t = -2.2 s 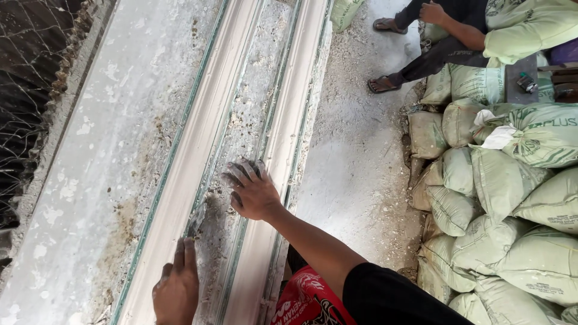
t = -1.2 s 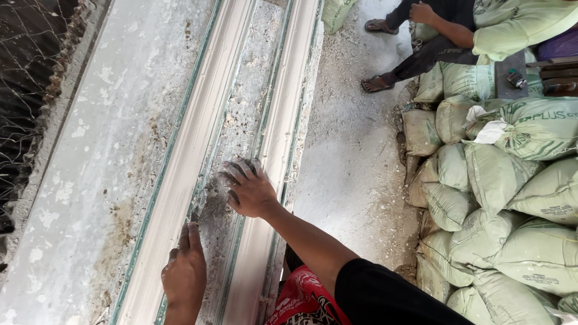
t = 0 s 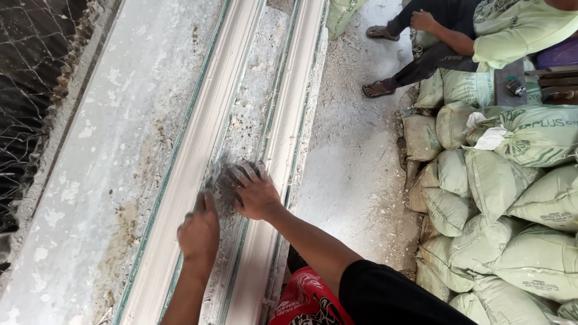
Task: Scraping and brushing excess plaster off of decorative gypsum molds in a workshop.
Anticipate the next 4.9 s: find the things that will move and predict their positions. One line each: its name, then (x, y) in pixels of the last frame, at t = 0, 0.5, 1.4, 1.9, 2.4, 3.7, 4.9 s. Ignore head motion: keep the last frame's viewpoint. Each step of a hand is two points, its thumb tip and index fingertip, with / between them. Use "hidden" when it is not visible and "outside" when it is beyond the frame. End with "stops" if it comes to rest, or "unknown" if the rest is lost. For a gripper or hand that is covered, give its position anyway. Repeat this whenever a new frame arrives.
metal putty scraper with purple handle: (209, 188) (203, 199) (201, 189) (198, 196) (215, 145) (206, 200) (222, 173)
left hand: (207, 219)/(203, 193) (201, 230)/(197, 204) (199, 201)/(197, 200) (196, 208)/(192, 203) (214, 152)/(207, 154) (200, 214)/(194, 208) (221, 185)/(215, 180)
right hand: (234, 204)/(234, 185) (233, 207)/(230, 185) (235, 208)/(232, 186) (236, 209)/(234, 186) (239, 213)/(235, 192) (271, 135)/(266, 115) (269, 136)/(264, 114)

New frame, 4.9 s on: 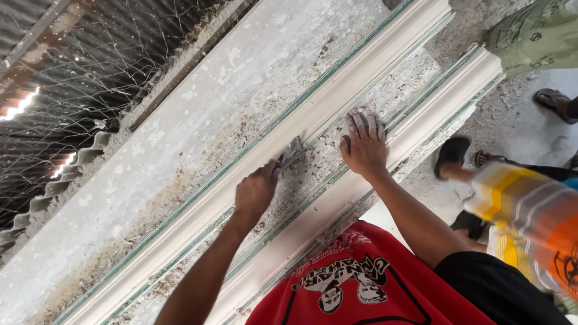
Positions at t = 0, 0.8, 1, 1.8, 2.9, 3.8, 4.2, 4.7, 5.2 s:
metal putty scraper with purple handle: (283, 160) (255, 194) (267, 183) (280, 176) (292, 162) (295, 159) (293, 163) (287, 159) (279, 160)
left hand: (277, 171)/(274, 163) (227, 221)/(245, 194) (244, 211)/(256, 188) (256, 203)/(271, 180) (281, 182)/(289, 158) (277, 186)/(290, 162) (276, 184)/(289, 161) (281, 176)/(276, 162) (270, 176)/(272, 163)

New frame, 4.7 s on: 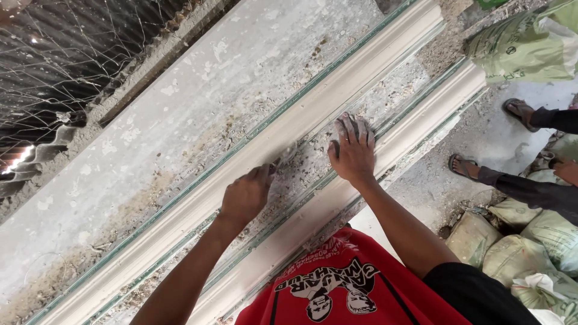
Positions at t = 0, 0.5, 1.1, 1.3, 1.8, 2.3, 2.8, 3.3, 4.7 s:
metal putty scraper with purple handle: (278, 162) (270, 164) (279, 156) (282, 153) (283, 156) (291, 147) (292, 150) (290, 149) (296, 158)
left hand: (271, 180)/(267, 165) (260, 181)/(262, 166) (268, 169)/(275, 156) (274, 169)/(276, 155) (275, 173)/(277, 158) (278, 167)/(283, 150) (280, 167)/(287, 148) (283, 163)/(283, 148) (265, 185)/(292, 160)

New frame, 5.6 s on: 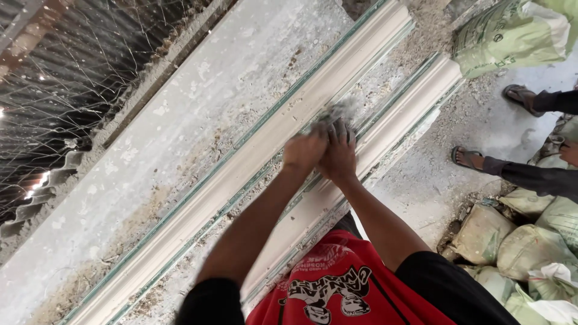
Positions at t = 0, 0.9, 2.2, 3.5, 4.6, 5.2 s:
metal putty scraper with purple handle: (325, 122) (319, 119) (368, 77) (390, 74) (406, 50) (353, 61)
left hand: (314, 146)/(317, 122) (307, 139)/(310, 125) (359, 88)/(365, 77) (374, 97)/(379, 76) (397, 73)/(398, 52) (355, 76)/(345, 65)
right hand: (313, 148)/(324, 125) (365, 132)/(367, 110) (388, 99)/(394, 78) (386, 97)/(392, 88) (382, 104)/(388, 88) (358, 116)/(362, 93)

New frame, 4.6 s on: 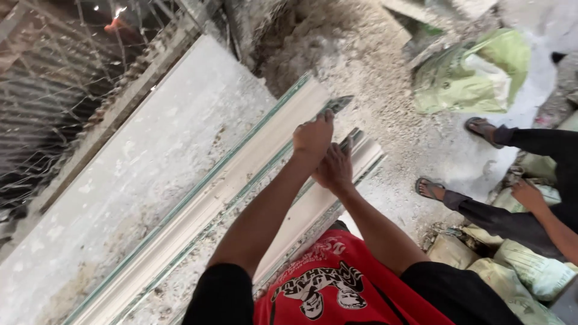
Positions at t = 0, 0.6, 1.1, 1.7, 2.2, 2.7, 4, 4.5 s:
metal putty scraper with purple handle: (331, 109) (273, 126) (269, 148) (262, 157) (225, 181) (225, 183) (282, 121) outside
left hand: (323, 130)/(325, 110) (273, 138)/(266, 127) (269, 160)/(263, 148) (261, 169)/(256, 157) (220, 195)/(214, 182) (218, 198)/(212, 185) (285, 127)/(279, 105) outside
right hand: (308, 158)/(316, 142) (287, 168)/(292, 146) (283, 159)/(296, 139) (275, 162)/(292, 143) (279, 164)/(291, 144) (279, 162)/(283, 146) (278, 167)/(284, 150) unknown

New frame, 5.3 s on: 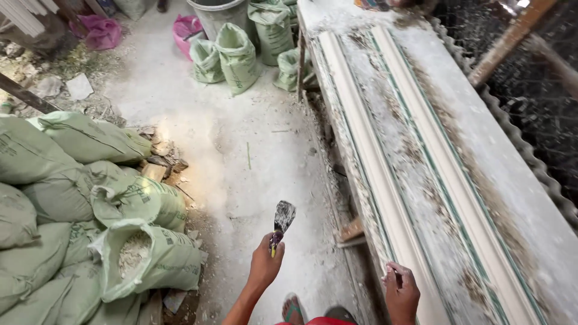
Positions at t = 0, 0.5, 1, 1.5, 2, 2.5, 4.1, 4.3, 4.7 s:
metal putty scraper with purple handle: (280, 227) (278, 128) (292, 41) outside outside outside stops
green scrub brush: hidden hidden hidden hidden hidden hidden hidden (388, 105) (338, 57)
left hand: (281, 244)/(275, 236) (278, 142)/(279, 148) (285, 54)/(284, 65) outside/(316, 9) outside/(349, 6) (346, 4)/outside (395, 45)/(396, 50) (373, 34)/(375, 51) (341, 37)/(343, 49)
right hand: (390, 270)/(391, 265) (376, 125)/(376, 125) (347, 53)/(348, 53) (344, 34)/(344, 37) (343, 61)/(344, 64) (360, 62)/(361, 66) unknown

